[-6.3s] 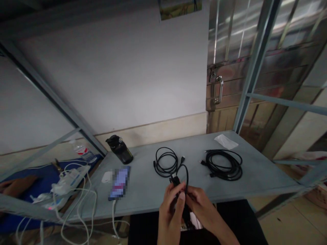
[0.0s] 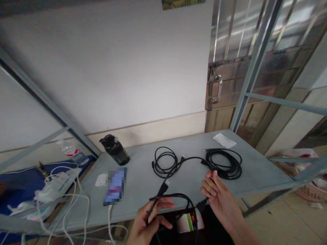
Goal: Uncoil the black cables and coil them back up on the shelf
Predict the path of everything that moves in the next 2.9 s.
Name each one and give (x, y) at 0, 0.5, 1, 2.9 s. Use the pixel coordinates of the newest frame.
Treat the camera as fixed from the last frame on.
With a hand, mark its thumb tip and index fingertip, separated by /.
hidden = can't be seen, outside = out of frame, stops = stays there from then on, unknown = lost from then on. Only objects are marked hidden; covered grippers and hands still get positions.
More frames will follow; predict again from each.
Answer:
thick black cable: (175, 191) (183, 192) (183, 195) (187, 207)
left hand: (163, 215)/(167, 201) (178, 201)/(179, 194) (184, 203)/(181, 204) (91, 198)/(89, 216)
right hand: (215, 171)/(208, 177) (208, 170)/(201, 180) (196, 180)/(189, 179) (313, 183)/(300, 192)

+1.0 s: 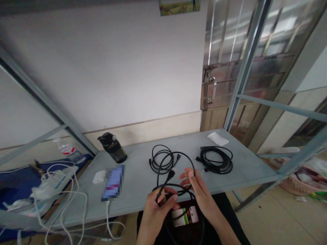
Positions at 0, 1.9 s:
thick black cable: (178, 186) (180, 194)
left hand: (178, 193)/(176, 195) (91, 191)/(89, 206)
right hand: (190, 173)/(184, 173) (285, 170)/(276, 178)

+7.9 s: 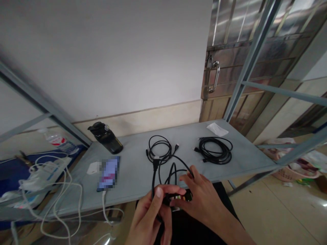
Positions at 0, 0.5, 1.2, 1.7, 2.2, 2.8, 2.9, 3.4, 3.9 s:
thick black cable: (170, 178) (170, 182) (152, 188) (153, 191) (170, 188) (177, 185) (178, 186) (181, 186) (183, 190)
left hand: (163, 187)/(178, 189) (174, 191)/(192, 212) (112, 185)/(112, 194) (102, 181)/(101, 189) (129, 180)/(135, 173) (117, 179)/(120, 176) (123, 181)/(126, 179) (156, 188)/(162, 181) (172, 204)/(179, 203)
right hand: (174, 199)/(179, 182) (171, 199)/(171, 191) (177, 231)/(177, 196) (211, 173)/(210, 188) (216, 172)/(211, 182) (235, 174)/(230, 178) (235, 174)/(229, 179) (221, 181)/(215, 185) (213, 171)/(207, 175)

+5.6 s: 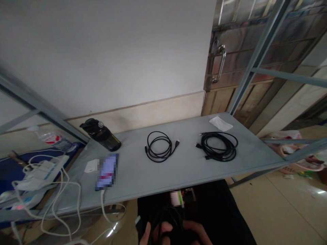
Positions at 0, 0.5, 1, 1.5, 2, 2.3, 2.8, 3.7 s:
thick black cable: hidden (179, 191) (160, 142) (159, 146) (161, 147) stops

